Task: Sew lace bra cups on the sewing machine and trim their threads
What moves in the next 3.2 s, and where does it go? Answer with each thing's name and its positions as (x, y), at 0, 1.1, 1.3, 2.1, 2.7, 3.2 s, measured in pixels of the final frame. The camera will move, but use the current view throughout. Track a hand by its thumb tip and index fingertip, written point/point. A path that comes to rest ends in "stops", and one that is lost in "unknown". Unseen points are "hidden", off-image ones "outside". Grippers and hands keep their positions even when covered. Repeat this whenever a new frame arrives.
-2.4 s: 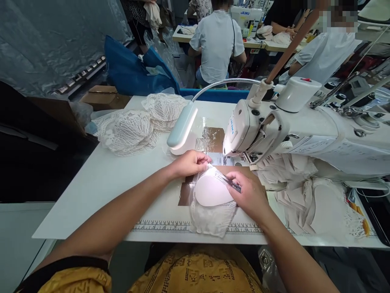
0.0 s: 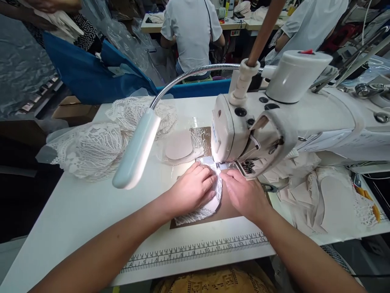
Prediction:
white lace bra cup: (204, 199) (203, 196) (203, 196) (204, 194) (204, 191) (202, 180)
left hand: (216, 190)/(219, 180) (212, 188)/(221, 182) (212, 189)/(222, 183) (213, 189)/(220, 177) (210, 187)/(219, 179) (209, 178)/(219, 173)

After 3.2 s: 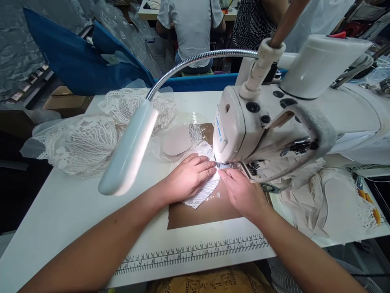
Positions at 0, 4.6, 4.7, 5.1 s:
white lace bra cup: (201, 179) (159, 216) (159, 211) (199, 234)
white lace bra cup: (176, 142) (176, 142) (176, 142) (181, 152)
black thread snips: hidden (173, 215) (178, 214) (201, 212)
right hand: (231, 180)/(219, 171) (179, 216)/(174, 219) (173, 214)/(169, 215) (209, 244)/(209, 252)

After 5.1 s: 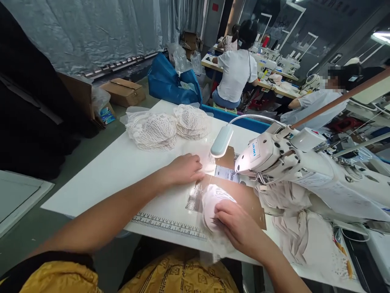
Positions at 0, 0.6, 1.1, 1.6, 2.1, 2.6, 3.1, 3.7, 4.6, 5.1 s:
white lace bra cup: (214, 213) (236, 228) (237, 227) (238, 224) (238, 224) (239, 224) (239, 231) (238, 230) (238, 230) (236, 236)
white lace bra cup: (200, 160) (198, 194) (202, 199) (205, 206) (208, 206) (207, 207) (200, 201) (205, 202) (206, 204) (203, 207)
black thread snips: (221, 197) (246, 204) (230, 187) (229, 182) (227, 190) (229, 187) (230, 184) (232, 186) (225, 188) (256, 217)
left hand: (204, 174)/(197, 176) (209, 181)/(210, 180) (210, 184)/(217, 178) (222, 192)/(220, 195) (225, 192)/(210, 193) (225, 193)/(217, 198) (206, 186)/(213, 180) (221, 189)/(220, 190) (224, 191)/(218, 193) (209, 198)/(210, 193)
right hand: (221, 221)/(218, 228) (239, 202)/(234, 209) (222, 189)/(220, 192) (230, 185)/(222, 180) (224, 191)/(221, 190) (225, 189)/(223, 185) (224, 187)/(222, 194) (226, 185)/(223, 182) (223, 189)/(221, 188) (244, 215)/(246, 211)

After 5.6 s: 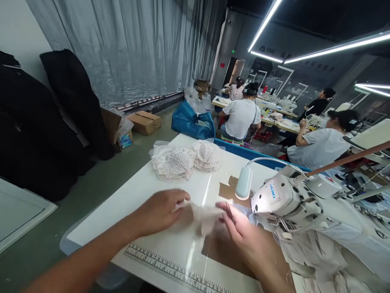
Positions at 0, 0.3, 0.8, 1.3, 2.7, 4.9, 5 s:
white lace bra cup: (212, 217) (203, 150) (208, 152) stops
white lace bra cup: (190, 213) (178, 148) (176, 157) stops
black thread snips: (230, 214) (251, 239) (293, 292) outside hidden outside outside
white lace bra cup: hidden hidden hidden hidden outside (194, 240) (194, 240)
white lace bra cup: hidden hidden hidden hidden outside (270, 292) outside
left hand: (183, 207)/(187, 204) (179, 149)/(185, 143) (203, 192)/(205, 176) (301, 292)/(314, 275) outside (218, 282)/(226, 242) outside/(253, 287)
right hand: (226, 212)/(219, 206) (212, 162)/(207, 151) (244, 238)/(230, 225) outside unknown

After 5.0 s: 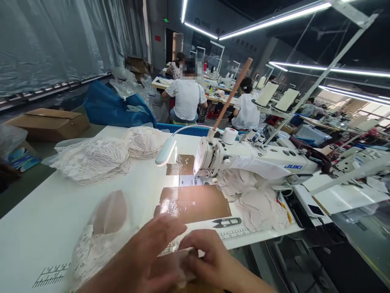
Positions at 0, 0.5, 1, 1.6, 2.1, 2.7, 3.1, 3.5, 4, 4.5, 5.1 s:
white lace bra cup: (177, 265) (176, 232) (184, 232) (183, 222) (191, 246) (192, 249) (189, 241) (180, 238) (184, 216) (178, 216) (179, 226)
left hand: (168, 259)/(180, 231) (168, 230)/(174, 216) (177, 219)/(181, 226) (162, 217)/(168, 212) (174, 259)/(179, 207) (183, 269)/(189, 275) (180, 231)/(182, 238) (171, 207)/(179, 215) (179, 236)/(174, 231) (172, 227)/(180, 208) (158, 200)/(170, 198)
right hand: (189, 254)/(182, 253) (188, 242)/(184, 237) (192, 220)/(192, 220) (208, 217)/(204, 219) (185, 248)/(183, 246) (194, 223)/(201, 221) (195, 222)/(191, 225) (195, 224)/(195, 233) (204, 205)/(207, 214) (188, 215)/(188, 221) (197, 220)/(200, 226)

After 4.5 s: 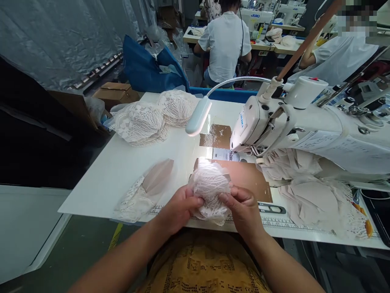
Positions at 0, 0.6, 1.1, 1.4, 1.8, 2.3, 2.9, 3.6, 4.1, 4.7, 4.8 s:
white lace bra cup: (210, 191) (210, 200) (213, 190) (216, 201) (207, 219) (209, 219) (212, 214) (211, 164) (214, 163) (213, 157) (213, 157)
left hand: (204, 202)/(211, 183) (189, 170)/(201, 170) (214, 211)/(212, 196) (195, 233)/(203, 199) (208, 223)/(212, 212) (213, 204)/(214, 207) (218, 188)/(213, 193) (237, 176)/(227, 180) (229, 164)/(232, 161) (228, 159)/(231, 159) (227, 159)/(231, 157)
right hand: (221, 195)/(221, 200) (232, 203)/(235, 209) (231, 189)/(229, 192) (222, 204)/(225, 204) (215, 208)/(214, 213) (215, 204)/(215, 201) (228, 193)/(228, 195) (241, 174)/(231, 175) (240, 170)/(229, 162) stops

